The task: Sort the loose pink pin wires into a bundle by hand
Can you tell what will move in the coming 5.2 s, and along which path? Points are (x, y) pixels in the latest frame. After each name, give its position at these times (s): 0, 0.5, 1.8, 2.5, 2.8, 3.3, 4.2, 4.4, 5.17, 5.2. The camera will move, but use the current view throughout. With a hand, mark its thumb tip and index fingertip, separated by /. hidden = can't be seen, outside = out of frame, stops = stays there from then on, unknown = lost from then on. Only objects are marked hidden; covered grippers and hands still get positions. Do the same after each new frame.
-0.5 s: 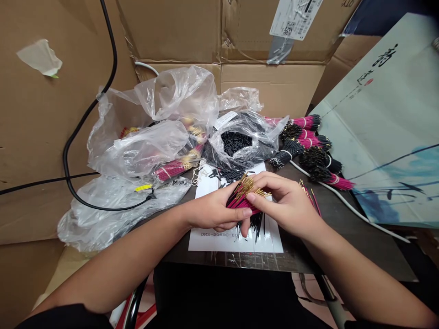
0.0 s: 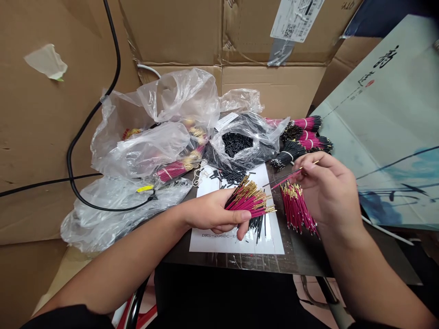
bundle of pink and black pin wires: (248, 199) (241, 188) (236, 180) (238, 192) (238, 192) (234, 189) (231, 181) stops
left hand: (256, 217)/(251, 224) (251, 198)/(240, 219) (251, 189)/(235, 209) (241, 198)/(244, 227) (244, 200)/(249, 224) (245, 191)/(249, 218) (244, 182)/(247, 186) (247, 183)/(247, 196) (246, 184)/(240, 192) (246, 183)/(240, 193)
right hand: (298, 166)/(300, 170) (294, 169)/(294, 174) (251, 181)/(253, 186) (247, 182)/(248, 191) (242, 184)/(246, 194) (251, 187)/(244, 193) (248, 189)/(242, 182) (248, 190)/(241, 183) (247, 188)/(244, 199) (247, 188)/(244, 199)

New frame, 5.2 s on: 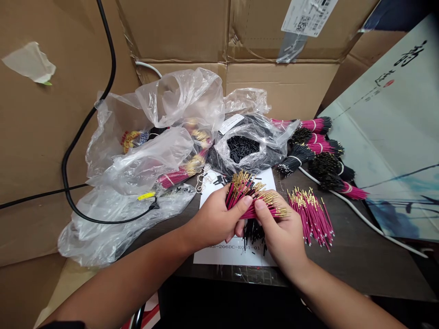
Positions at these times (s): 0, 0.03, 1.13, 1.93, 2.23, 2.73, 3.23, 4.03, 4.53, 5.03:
bundle of pink and black pin wires: (239, 189) (240, 189) (240, 187) (236, 183) (235, 183) (243, 189) (249, 197) (248, 202) (241, 195) (242, 193)
handful of pink pin wires: (266, 206) (266, 206) (261, 207) (333, 212) (319, 214) (320, 216) hidden hidden hidden hidden
left hand: (256, 197)/(248, 204) (256, 196)/(248, 204) (258, 193)/(249, 194) (249, 188)/(245, 191) (253, 186)/(243, 196) (257, 198)/(246, 209) (259, 207)/(250, 226) (266, 215)/(249, 231) (254, 201)/(258, 208) (254, 205)/(259, 213)
right hand: (257, 201)/(253, 212) (257, 202)/(253, 212) (258, 193)/(260, 204) (316, 198)/(326, 207) (306, 197)/(316, 200) (326, 189)/(320, 188) (268, 201)/(269, 194) (263, 206)/(262, 209) (266, 202)/(266, 207) (259, 205)/(256, 205)

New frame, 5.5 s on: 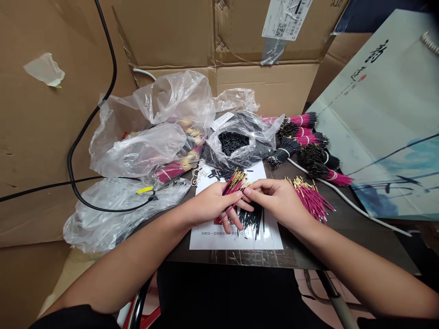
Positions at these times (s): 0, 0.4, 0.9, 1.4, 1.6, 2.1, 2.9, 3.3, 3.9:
left hand: (249, 194)/(250, 194) (248, 190)/(248, 194) (246, 191)/(249, 202) (247, 193)/(250, 201) (248, 196)/(249, 203) (251, 200)/(250, 206) (248, 189)/(239, 209) (248, 190)/(243, 204) (245, 192)/(240, 199)
right hand: (244, 191)/(243, 195) (246, 187)/(247, 190) (248, 188)/(247, 188) (255, 186)/(254, 189) (254, 186)/(255, 189) (258, 186)/(259, 190) (273, 180)/(274, 186) (249, 191)/(251, 199) (240, 193)/(241, 196)

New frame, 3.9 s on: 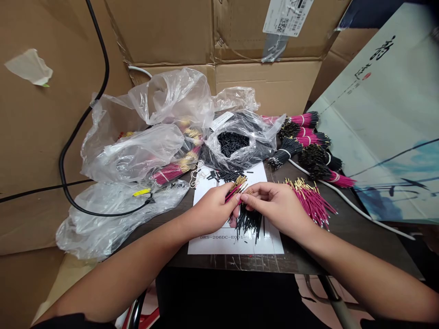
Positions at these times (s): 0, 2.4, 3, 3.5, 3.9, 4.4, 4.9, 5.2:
bundle of pink and black pin wires: (236, 189) (235, 193) (235, 188) (229, 182) (221, 178) (222, 175) (228, 182) (227, 177)
left hand: (245, 195)/(240, 203) (245, 205)/(257, 222) (244, 200)/(246, 215) (241, 192)/(250, 201) (231, 182)/(237, 172) (228, 186)/(235, 174) (230, 194)/(238, 185) (233, 190)/(242, 178)
right hand: (240, 198)/(242, 199) (265, 197)/(262, 191) (253, 203)/(247, 193) (255, 198)/(249, 187) (258, 204)/(241, 204) (258, 222)/(247, 211) (263, 210)/(259, 213) (245, 215)/(240, 212)

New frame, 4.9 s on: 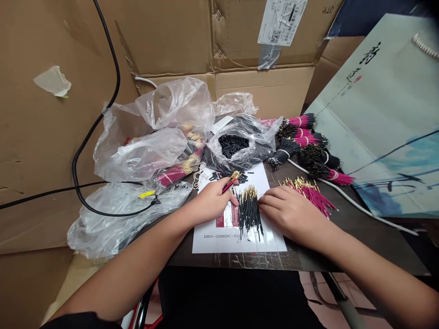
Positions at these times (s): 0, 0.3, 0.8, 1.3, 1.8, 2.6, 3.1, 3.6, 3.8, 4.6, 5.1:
bundle of pink and black pin wires: (230, 182) (228, 176) (231, 187) (235, 193) (231, 185) (229, 187) (232, 191) (226, 182) (228, 183) (234, 195) (231, 192)
left hand: (232, 193)/(240, 184) (235, 188)/(243, 177) (244, 192)/(252, 182) (248, 199)/(254, 181) (244, 192)/(249, 176) (240, 195)/(252, 173) (245, 204)/(257, 177) (237, 188)/(239, 169) (240, 192)/(249, 181) (247, 206)/(263, 203) (244, 202)/(259, 190)
right hand: (264, 207)/(261, 211) (247, 213)/(242, 210) (247, 194)/(254, 199) (248, 194)/(248, 199) (296, 182)/(298, 191) (257, 198)/(258, 206) (247, 191)/(244, 198) (260, 191)/(265, 200) (254, 197)/(258, 205) (250, 194)/(251, 202) (307, 175)/(307, 184)

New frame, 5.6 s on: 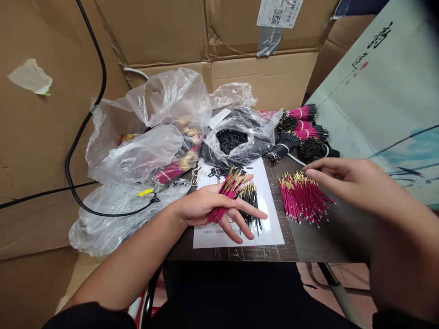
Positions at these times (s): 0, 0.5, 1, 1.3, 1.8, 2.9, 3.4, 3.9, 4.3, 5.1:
bundle of pink and black pin wires: (228, 191) (229, 198) (227, 189) (219, 168) (231, 181) (231, 182) (232, 191) (233, 190) (233, 186) (235, 187)
left hand: (242, 203)/(260, 184) (241, 211)/(263, 205) (240, 199)/(251, 178) (230, 173)/(231, 163) (243, 186)/(249, 201) (244, 187)/(250, 199) (243, 191)/(259, 207) (245, 189)/(239, 219) (246, 191)/(247, 200) (241, 202)/(241, 218)
right hand: (301, 174)/(302, 177) (243, 197)/(242, 202) (261, 186)/(268, 196) (258, 197)/(270, 204) (257, 183)/(253, 182) (267, 174)/(271, 182) (257, 181)/(251, 182) (251, 191)/(250, 196) (252, 192)/(251, 196) (248, 196)/(246, 194)

